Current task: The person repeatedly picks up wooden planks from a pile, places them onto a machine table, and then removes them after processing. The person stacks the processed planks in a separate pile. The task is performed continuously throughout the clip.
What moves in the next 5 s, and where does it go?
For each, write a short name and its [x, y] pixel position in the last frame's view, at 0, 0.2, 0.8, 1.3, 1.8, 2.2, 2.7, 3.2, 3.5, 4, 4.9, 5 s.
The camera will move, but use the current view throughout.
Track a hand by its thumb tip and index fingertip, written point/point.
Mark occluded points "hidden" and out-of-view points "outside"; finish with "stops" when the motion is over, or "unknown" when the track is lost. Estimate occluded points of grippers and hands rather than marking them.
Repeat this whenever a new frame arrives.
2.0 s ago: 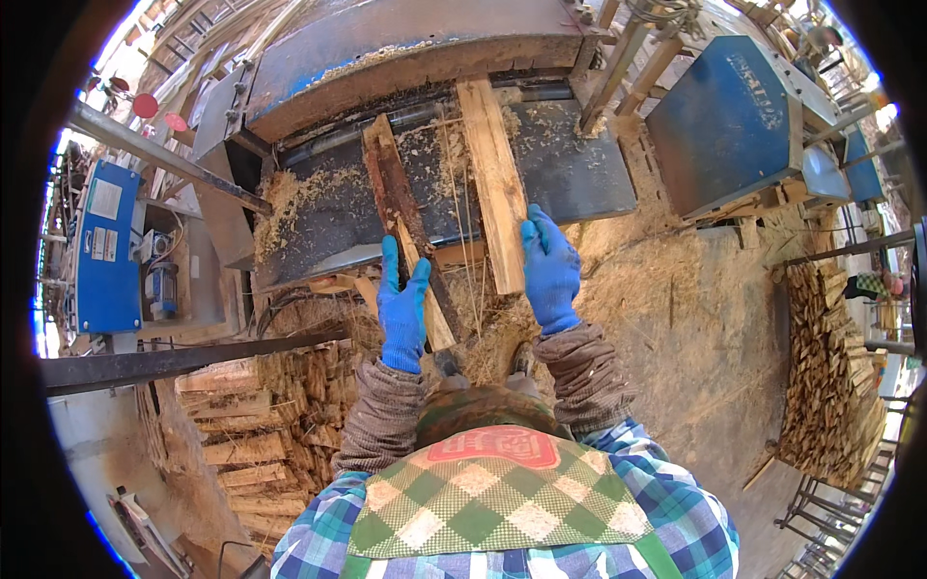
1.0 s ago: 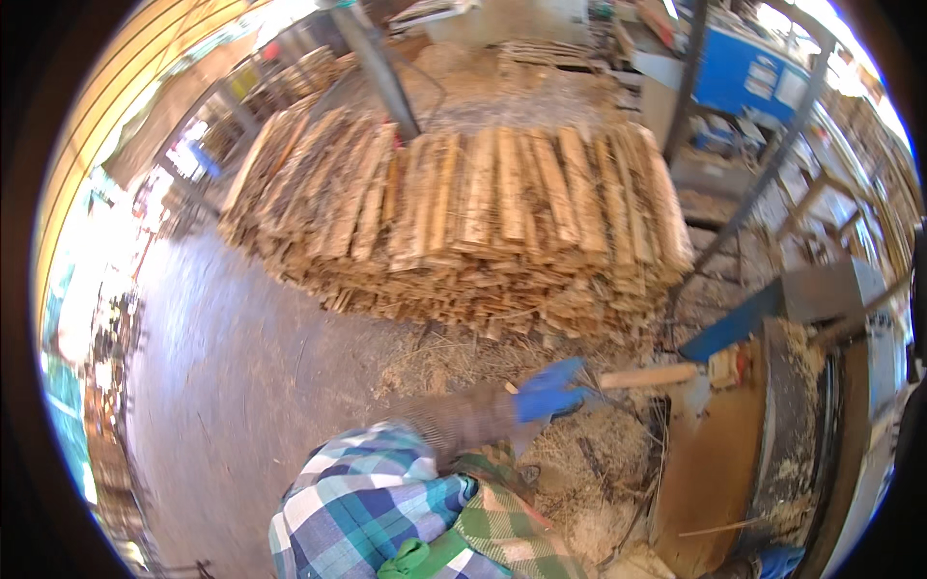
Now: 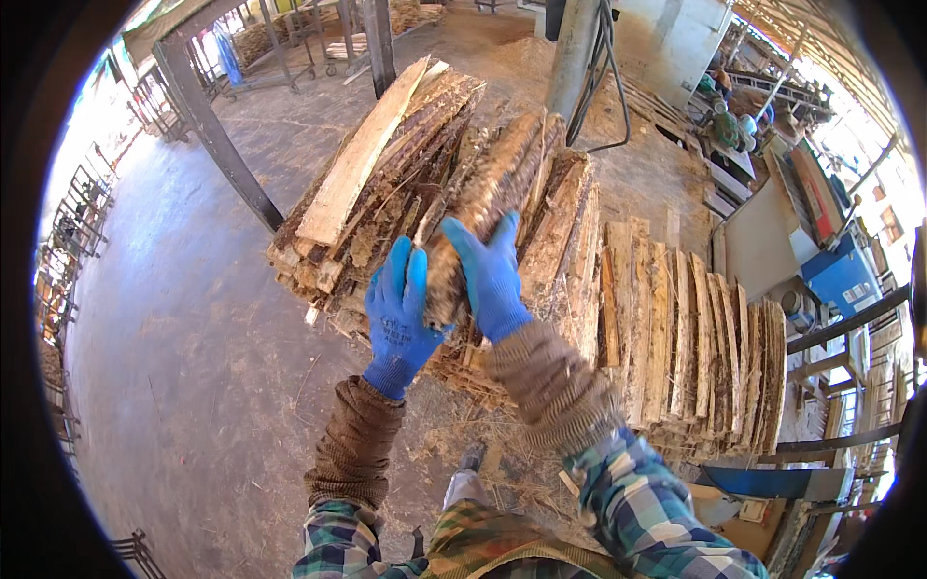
small bundle of bark-edged planks: [485, 210] [497, 186] [600, 465] [792, 574] [751, 564] [754, 555] [754, 546] [770, 558] [768, 548] [772, 546] stops
left hand: [462, 313]/[418, 250] [474, 307]/[443, 241] [577, 497]/[583, 483] outside/[752, 572] [761, 546]/[740, 566] [767, 544]/[746, 562] [765, 532]/[745, 551] [788, 539]/[770, 549] [774, 540]/[759, 549] [779, 539]/[762, 549] [773, 554]/[772, 542] [781, 541]/[767, 550]
right hand: [446, 222]/[514, 215] [450, 214]/[515, 197] outside/[624, 525] outside outside outside outside outside outside outside outside outside

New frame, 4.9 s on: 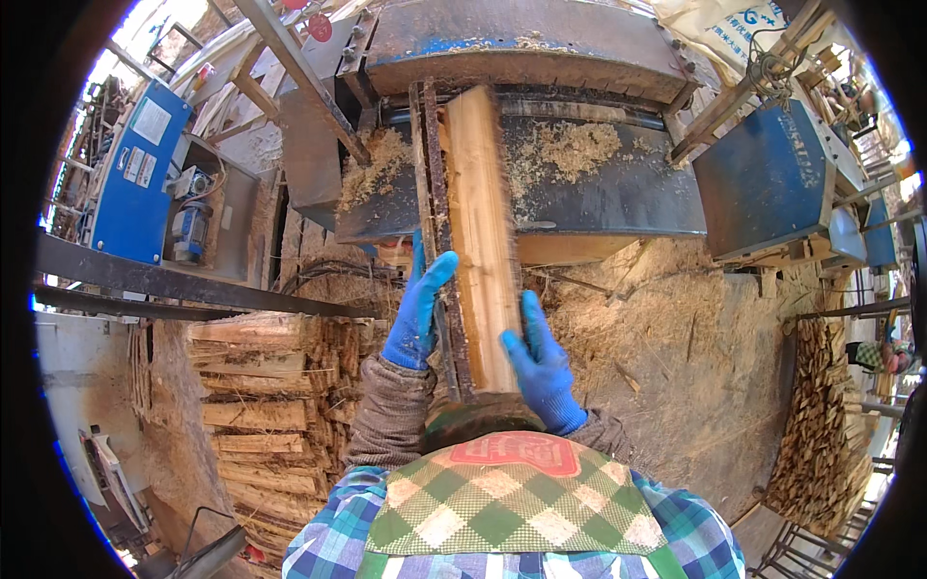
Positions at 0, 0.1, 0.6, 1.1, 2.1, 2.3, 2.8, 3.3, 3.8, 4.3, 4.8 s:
small bundle of bark-edged planks: [437, 239] [429, 245] [416, 232] [415, 234] hidden hidden hidden hidden hidden hidden hidden
pale wide plank with a knot: [482, 239] [488, 241] [474, 187] [478, 109] hidden hidden hidden hidden hidden hidden hidden
brown-streaked plank: hidden hidden hidden hidden [513, 180] [511, 153] hidden hidden hidden hidden hidden
narrow tan plank: hidden hidden hidden hidden [434, 230] [431, 236] [476, 242] [611, 221] [601, 157] hidden hidden
left hand: [445, 267]/[434, 239] [413, 262]/[449, 253] [399, 261]/[433, 262] [383, 245]/[436, 237] [435, 265]/[404, 233] [436, 270]/[405, 238] [473, 261]/[450, 231] [609, 356]/[584, 300] [609, 235]/[581, 187] [584, 272]/[562, 232] outside
right hand: [504, 335]/[528, 291] [518, 320]/[536, 288] [512, 224]/[525, 203] [519, 167]/[535, 157] [543, 213]/[561, 193] [561, 168]/[578, 159] [502, 324]/[522, 284] [627, 282]/[639, 257] [642, 185]/[652, 172] [651, 170]/[664, 158] [450, 394]/[443, 377]

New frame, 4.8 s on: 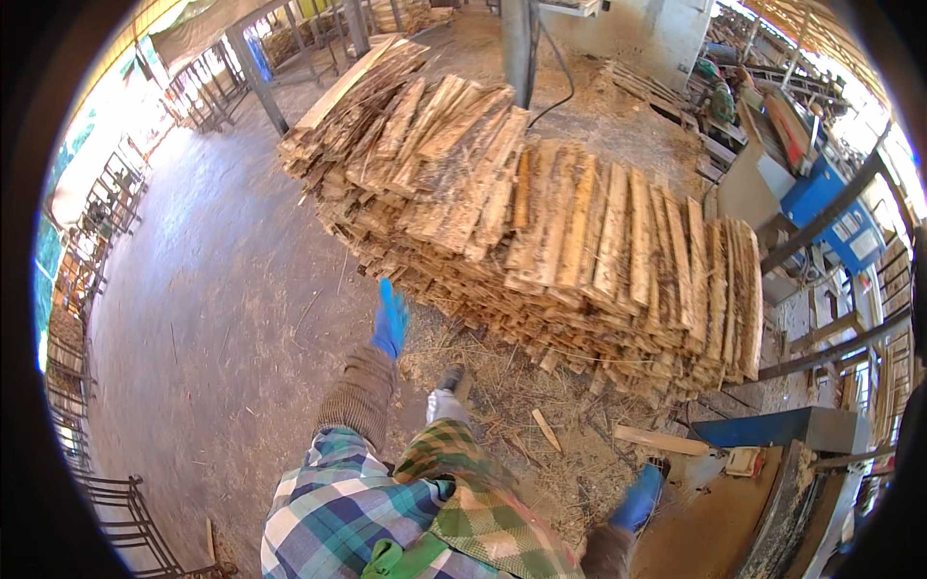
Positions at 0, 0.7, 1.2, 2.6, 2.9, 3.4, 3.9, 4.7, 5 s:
large bundle of rough planks: [466, 174] [469, 165] [501, 168] [476, 267] [477, 268] [472, 293] [560, 279] [578, 307] [717, 317]
orange slab with bark edges: [466, 123] [465, 122] [501, 131] [473, 244] [472, 252] [467, 283] [540, 268] [583, 293] [736, 317]
left hand: [384, 279]/[392, 285] [426, 193]/[425, 208] [507, 254]/[504, 257] [410, 260]/[436, 267] [406, 274]/[433, 269] unknown
right hand: [653, 472]/[657, 465] [507, 217]/[501, 233] [551, 190]/[547, 205] [520, 336]/[521, 331] [506, 345]/[517, 333] [493, 376]/[503, 361] [479, 411]/[527, 385] [500, 409]/[546, 428] [714, 331]/[734, 391]

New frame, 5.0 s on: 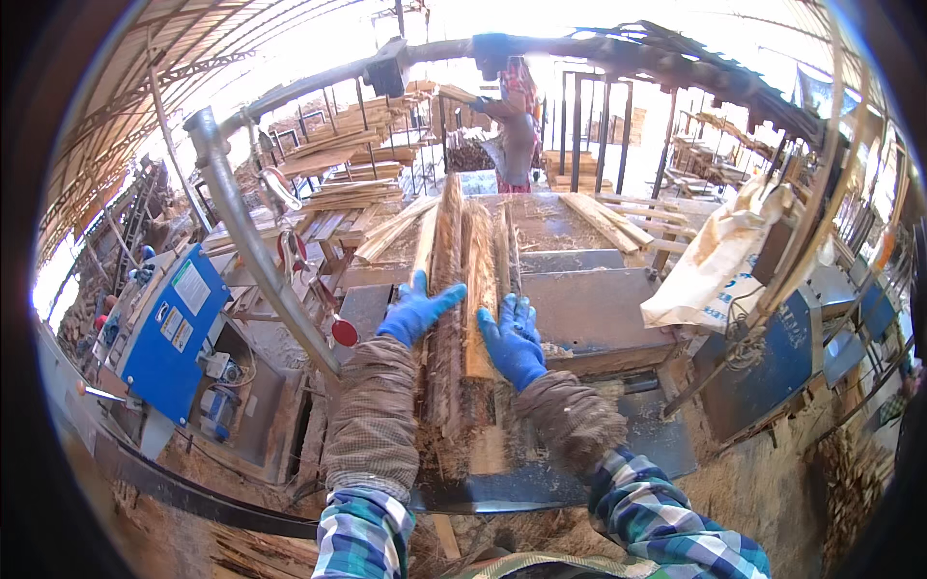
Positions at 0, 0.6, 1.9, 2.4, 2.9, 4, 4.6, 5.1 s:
large bundle of rough planks: [466, 311] [470, 350] [465, 363] stops
narrow knotted plank: hidden hidden [635, 517] [638, 487] [624, 433] hidden hidden hidden
long pale narrow plank: hidden hidden [599, 512] [597, 510] [583, 509] [609, 521] [618, 488] [605, 428]
tan plank with splinters: hidden hidden hidden hidden hidden [550, 535] [538, 507] [532, 502]
orange slab with bark edges: [478, 289] [483, 320] [506, 339] stops
left hand: [449, 282]/[418, 271] [444, 337]/[414, 316] [600, 544]/[607, 536] [600, 523]/[598, 516] [588, 537]/[584, 530] [556, 537]/[553, 530] [539, 510]/[542, 497] [534, 512]/[540, 509]
right hand: [480, 310]/[506, 291] [508, 388]/[549, 357] outside/[655, 566] [660, 538]/[661, 523] [644, 438]/[652, 428] outside/[634, 566] [640, 547]/[645, 532] [626, 443]/[632, 433]

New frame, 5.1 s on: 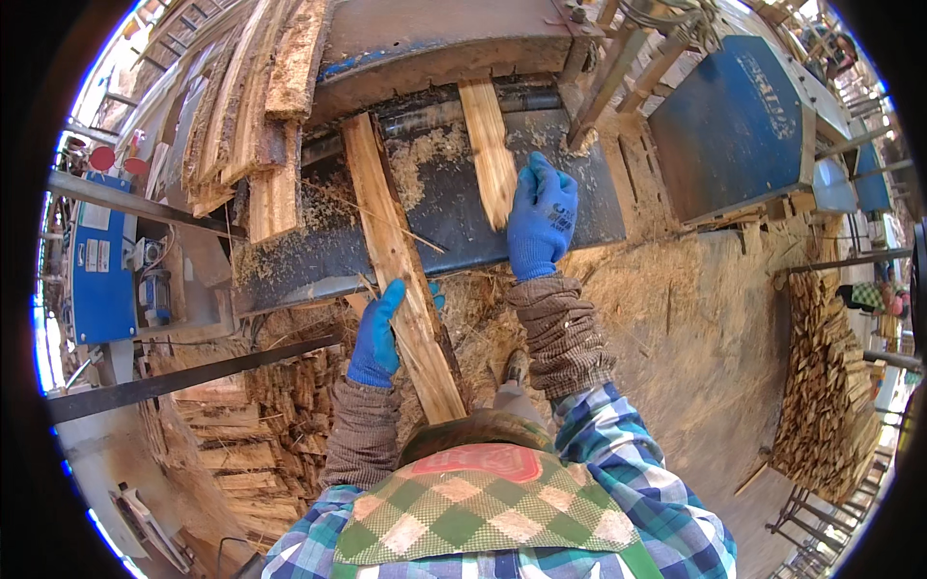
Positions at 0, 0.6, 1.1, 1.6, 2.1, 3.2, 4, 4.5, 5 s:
large bundle of rough planks: [253, 109] [253, 109] [253, 109] [253, 109] [253, 109] [253, 109] [224, 91] [269, 177] [326, 226]
tan plank with splinters: [398, 268] [412, 279] [509, 242] [488, 159] hidden hidden hidden hidden hidden
orange slab with bark edges: [297, 58] [297, 58] [297, 58] [297, 58] [306, 32] [429, 235] hidden hidden hidden
reddish bark strip: hidden hidden hidden hidden hidden hidden hidden [244, 179] [285, 243]
pale narrow plank: hidden hidden hidden hidden hidden hidden hidden [280, 148] [364, 198]
left hand: [397, 283]/[416, 276] [417, 278]/[440, 267] [529, 398]/[496, 327] [501, 258]/[464, 203] [351, 368]/[330, 338] [456, 337]/[433, 297] [422, 227]/[418, 198] [228, 250]/[272, 212] [335, 346]/[319, 295]
right hand: [525, 176]/[537, 162] [462, 349]/[478, 304] [546, 315]/[555, 285] [526, 176]/[533, 158] [340, 60]/[350, 80] [474, 261]/[489, 235] [223, 118]/[296, 69] [315, 237]/[372, 172] [408, 351]/[424, 279]

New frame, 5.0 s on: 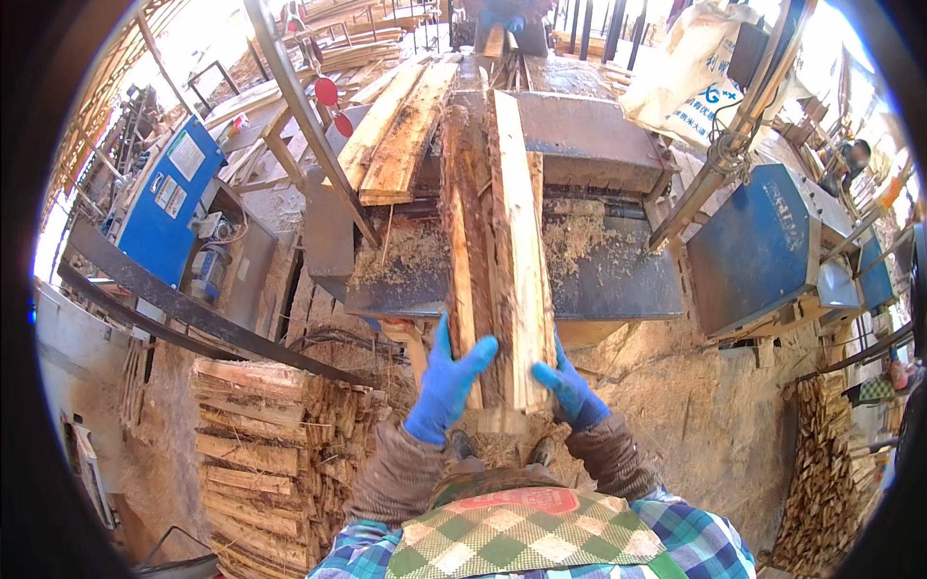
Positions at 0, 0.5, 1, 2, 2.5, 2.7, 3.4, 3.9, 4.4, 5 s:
large bundle of rough planks: [497, 253] [510, 335] [518, 336] [521, 327] [530, 345] [515, 349] [490, 358] [492, 354] [488, 350] [506, 328]
reddish bark strip: [461, 253] [457, 345] [454, 260] hidden hidden hidden hidden hidden hidden hidden
pale narrow plank: [520, 246] [548, 337] [554, 332] [555, 329] [574, 346] [545, 347] [545, 340] [589, 311] [584, 275] hidden
left hand: [491, 339]/[458, 309] [493, 421]/[474, 403] [485, 355]/[462, 321] [485, 310]/[441, 297] [477, 382]/[485, 379] [476, 394]/[501, 386] [467, 386]/[499, 378] [475, 384]/[522, 377] [471, 398]/[514, 398] [510, 383]/[533, 370]
right hand: [534, 365]/[537, 324] [554, 436]/[527, 427] [546, 436]/[532, 419] [548, 434]/[538, 406] [586, 430]/[592, 403] [571, 431]/[554, 410] [543, 442]/[563, 404] [602, 374]/[612, 353] [601, 305]/[611, 286] [444, 368]/[406, 385]

